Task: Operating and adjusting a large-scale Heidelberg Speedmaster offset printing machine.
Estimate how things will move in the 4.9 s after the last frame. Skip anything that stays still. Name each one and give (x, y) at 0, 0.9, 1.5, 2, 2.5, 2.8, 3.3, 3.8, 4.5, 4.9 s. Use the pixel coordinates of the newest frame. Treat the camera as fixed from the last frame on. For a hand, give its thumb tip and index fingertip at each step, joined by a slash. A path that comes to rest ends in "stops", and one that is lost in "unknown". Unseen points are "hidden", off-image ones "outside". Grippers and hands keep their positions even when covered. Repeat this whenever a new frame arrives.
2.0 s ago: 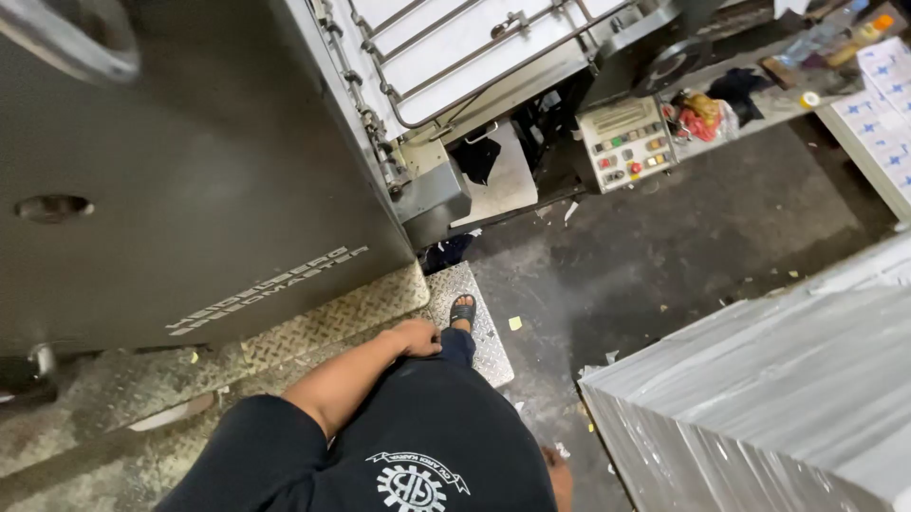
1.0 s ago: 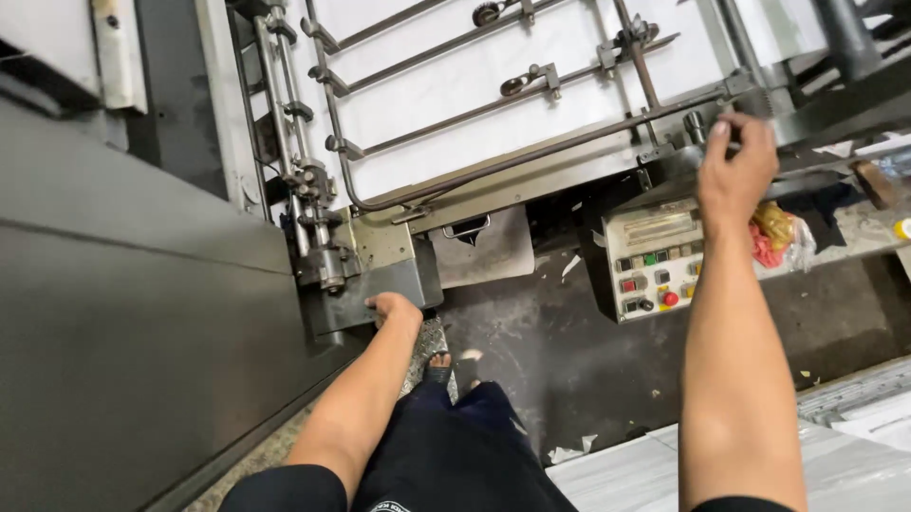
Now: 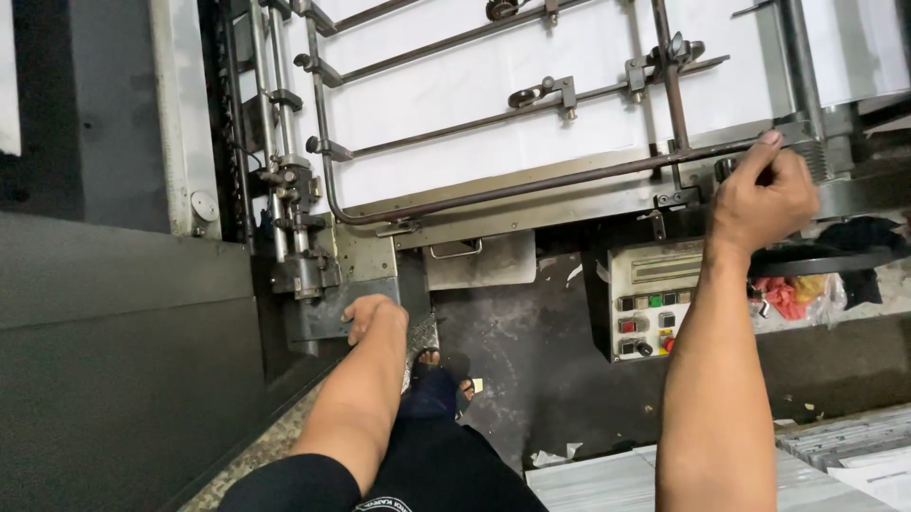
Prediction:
left hand: (338, 328)/(356, 336) (332, 321)/(352, 327) (341, 317)/(358, 323) (328, 325)/(335, 319) (325, 347)/(333, 341) (354, 357)/(340, 354) (347, 320)/(338, 306) (330, 314)/(346, 297) (342, 336)/(347, 319) (352, 341)/(359, 325)
right hand: (771, 141)/(754, 172) (754, 133)/(738, 167) (754, 135)/(739, 168) (759, 125)/(744, 161) (758, 137)/(745, 160) (758, 127)/(743, 147) (759, 99)/(732, 127) (740, 106)/(730, 124) (757, 150)/(751, 166) (739, 136)/(733, 152)

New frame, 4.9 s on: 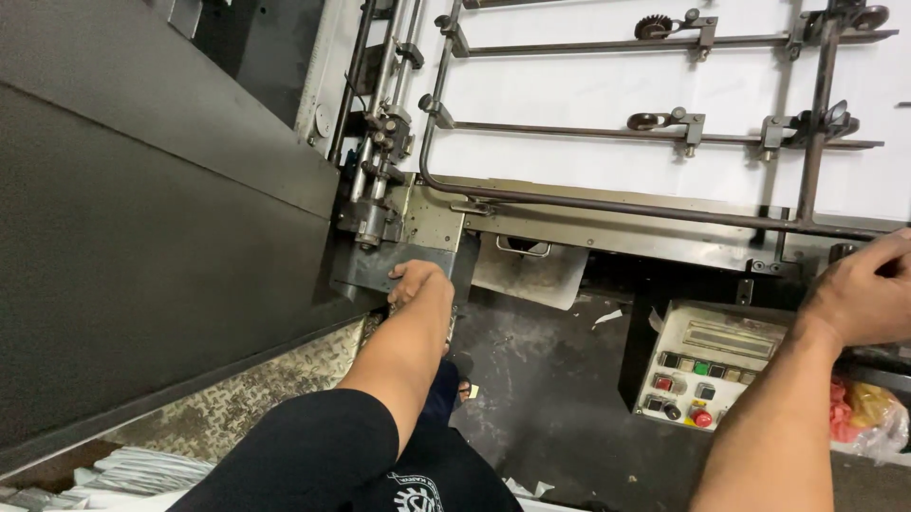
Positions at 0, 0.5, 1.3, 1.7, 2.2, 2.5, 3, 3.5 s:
right hand: (902, 246)/(883, 261) (907, 250)/(885, 264) outside/(902, 266) outside/(900, 268) (897, 252)/(875, 269) (890, 252)/(870, 269) (881, 261)/(862, 279) (882, 244)/(861, 266)

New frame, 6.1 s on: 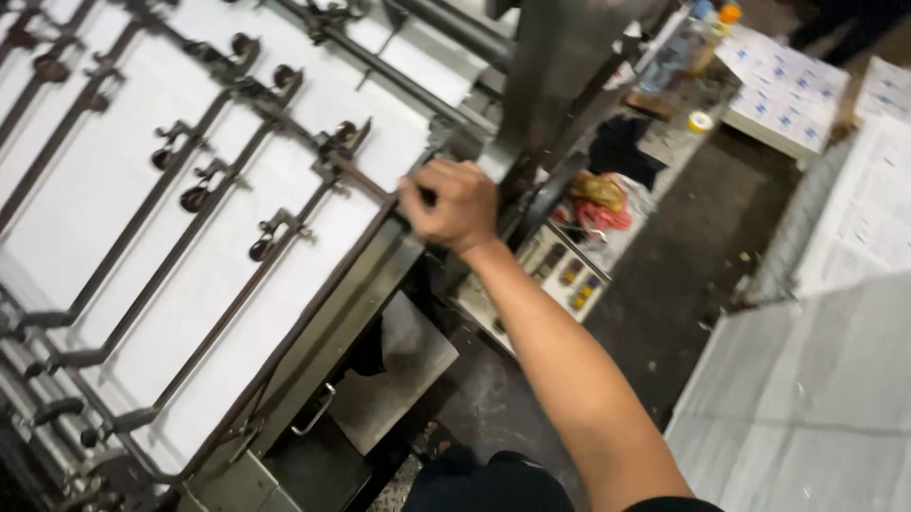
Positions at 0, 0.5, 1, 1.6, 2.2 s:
right hand: (405, 177)/(420, 190) (422, 213)/(445, 224) (420, 234)/(447, 239) (411, 221)/(440, 231) (408, 214)/(441, 232)

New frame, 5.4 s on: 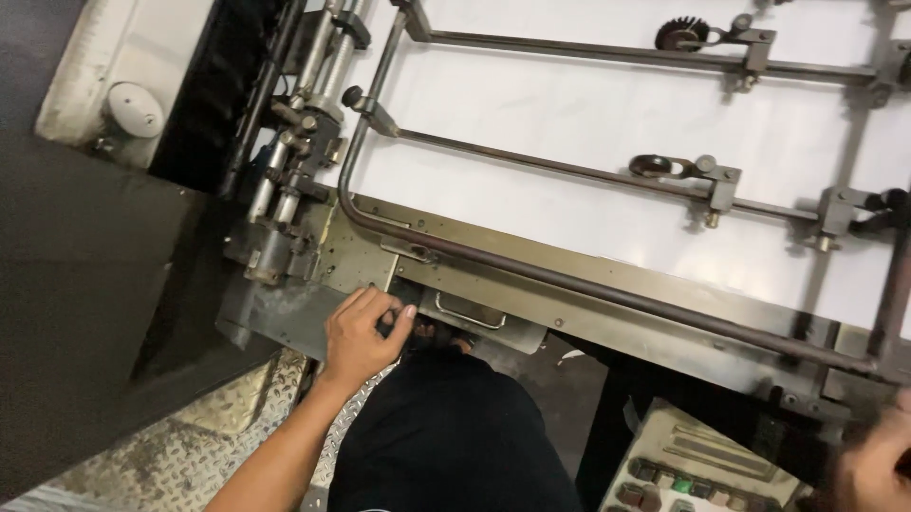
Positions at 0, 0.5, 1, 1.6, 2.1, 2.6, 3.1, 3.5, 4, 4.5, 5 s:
left hand: (409, 306)/(394, 314) (441, 357)/(432, 341) (441, 357)/(429, 336) (434, 358)/(425, 339) (435, 357)/(423, 340) (441, 345)/(434, 322) (439, 342)/(432, 312) (439, 343)/(433, 314) (439, 341)/(431, 313) (441, 343)/(434, 315) (443, 349)/(434, 326)

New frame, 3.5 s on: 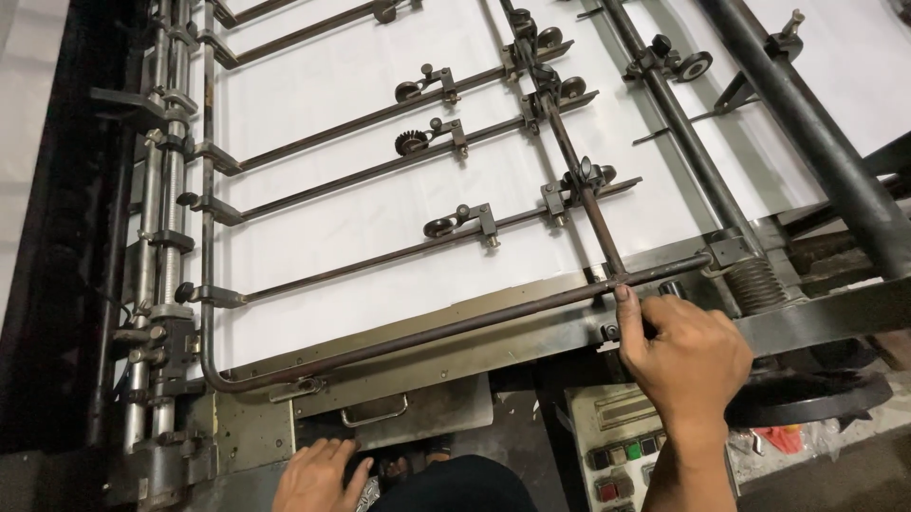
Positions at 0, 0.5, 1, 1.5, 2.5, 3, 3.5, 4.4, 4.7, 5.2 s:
left hand: (365, 465)/(349, 441) (363, 463)/(348, 440) (364, 464)/(349, 441) (363, 467)/(349, 450) (350, 503)/(334, 489) (353, 499)/(337, 484) (352, 484)/(334, 475) (349, 476)/(337, 453) stops
right hand: (627, 285)/(646, 327) (625, 286)/(646, 327) (627, 288)/(648, 331) (641, 300)/(656, 338) unknown

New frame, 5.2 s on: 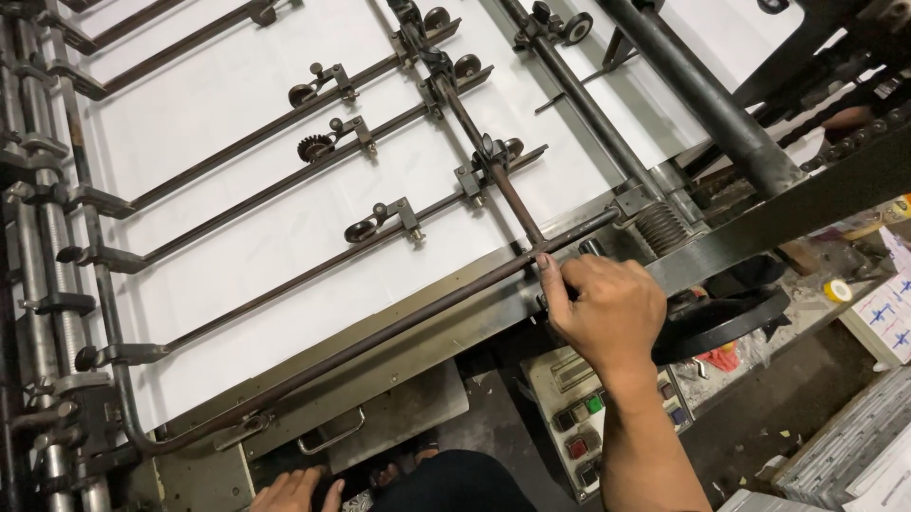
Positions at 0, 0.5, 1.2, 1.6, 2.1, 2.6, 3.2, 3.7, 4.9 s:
left hand: (335, 485)/(318, 466) (335, 484)/(318, 465) (337, 481)/(319, 465) (333, 482)/(313, 460) (333, 482)/(315, 468) (337, 482)/(320, 467) (342, 475)/(325, 460) (345, 473)/(326, 453) outside/(306, 511)

